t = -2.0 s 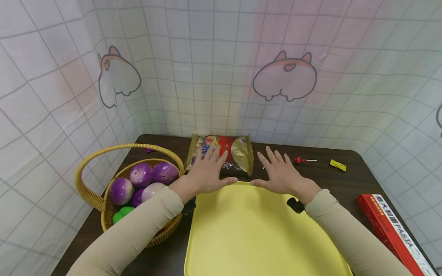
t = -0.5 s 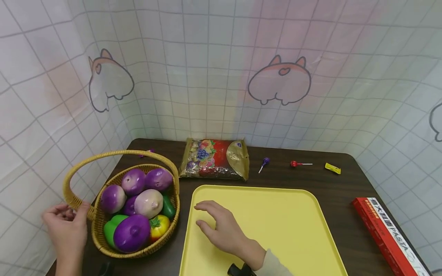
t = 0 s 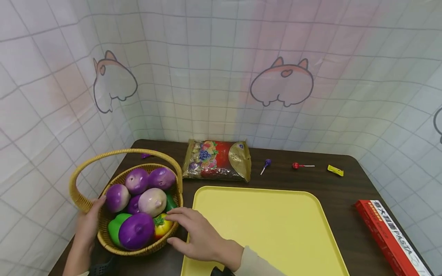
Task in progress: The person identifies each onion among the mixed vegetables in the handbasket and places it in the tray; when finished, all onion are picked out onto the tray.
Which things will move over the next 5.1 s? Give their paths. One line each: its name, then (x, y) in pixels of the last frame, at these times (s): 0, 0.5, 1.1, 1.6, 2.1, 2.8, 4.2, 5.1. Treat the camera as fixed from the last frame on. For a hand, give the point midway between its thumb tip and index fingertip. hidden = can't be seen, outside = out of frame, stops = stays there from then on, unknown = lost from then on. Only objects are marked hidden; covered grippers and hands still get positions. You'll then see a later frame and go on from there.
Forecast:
dark purple onion: (136, 231) (136, 231) (143, 227) (183, 206) (217, 195) (211, 203) (205, 204) (206, 204)
right hand: (168, 224) (146, 226) (143, 221) (181, 203) (216, 192) (212, 198) (207, 197) (171, 194)

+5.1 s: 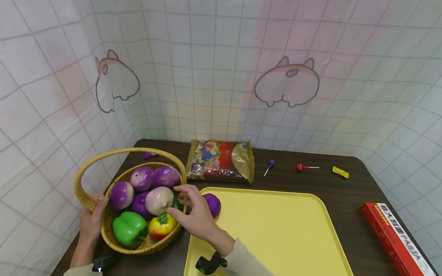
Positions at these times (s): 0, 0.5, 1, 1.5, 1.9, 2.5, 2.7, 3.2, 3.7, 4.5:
white and purple onion: (160, 200) (159, 200) (153, 203) (150, 204) (155, 204) (182, 210) (198, 207) (231, 196) (242, 201) (238, 208)
right hand: (174, 196) (161, 195) (151, 201) (148, 200) (151, 199) (179, 204) (194, 202) (226, 192) (240, 196) (236, 204)

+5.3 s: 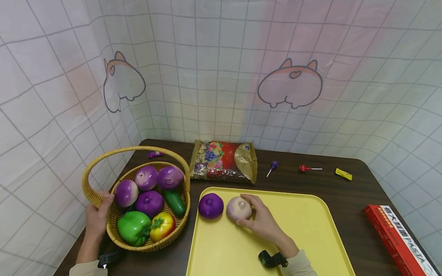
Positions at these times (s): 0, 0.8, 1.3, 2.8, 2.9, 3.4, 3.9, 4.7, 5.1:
purple and cream onion: (170, 177) (170, 177) (170, 177) (161, 183) (161, 185) (162, 190) (169, 199) (196, 205) (210, 211)
right hand: (237, 206) (239, 195) (193, 202) (159, 178) (159, 179) (159, 185) (165, 193) (193, 202) (207, 206)

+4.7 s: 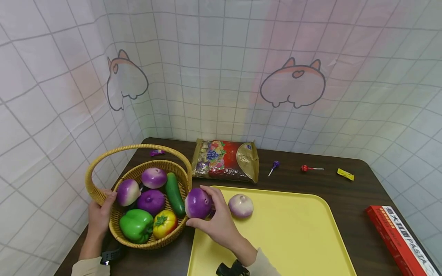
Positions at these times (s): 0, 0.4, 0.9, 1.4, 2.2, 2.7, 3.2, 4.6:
purple and cream onion: (198, 204) (212, 209) (241, 204) (268, 199) (272, 206) (271, 208) stops
right hand: (195, 200) (209, 205) (237, 201) (264, 195) (269, 201) (268, 203) (266, 205) (209, 199)

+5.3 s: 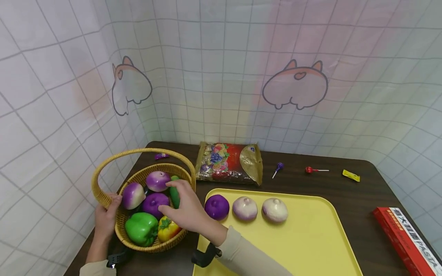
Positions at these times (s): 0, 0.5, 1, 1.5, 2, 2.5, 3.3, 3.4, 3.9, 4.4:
light purple onion: (158, 181) (158, 181) (156, 181) (156, 180) (153, 181) (151, 183) (154, 190) (156, 191) (175, 207) (203, 214)
right hand: (165, 193) (156, 179) (155, 173) (158, 173) (156, 176) (153, 179) (156, 186) (158, 187) (172, 201) (198, 209)

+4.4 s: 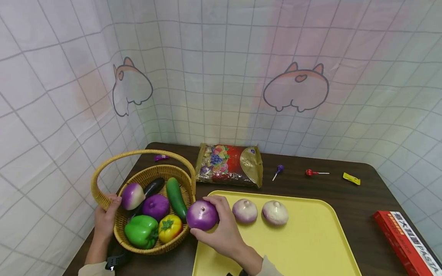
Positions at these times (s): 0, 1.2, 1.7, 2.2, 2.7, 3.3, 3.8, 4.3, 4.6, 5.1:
light purple onion: (202, 216) (235, 233) (232, 233) (225, 240) (218, 239) stops
right hand: (197, 211) (229, 228) (228, 230) (222, 236) (221, 233) (220, 235) (223, 232) (222, 222) (187, 219) (160, 202)

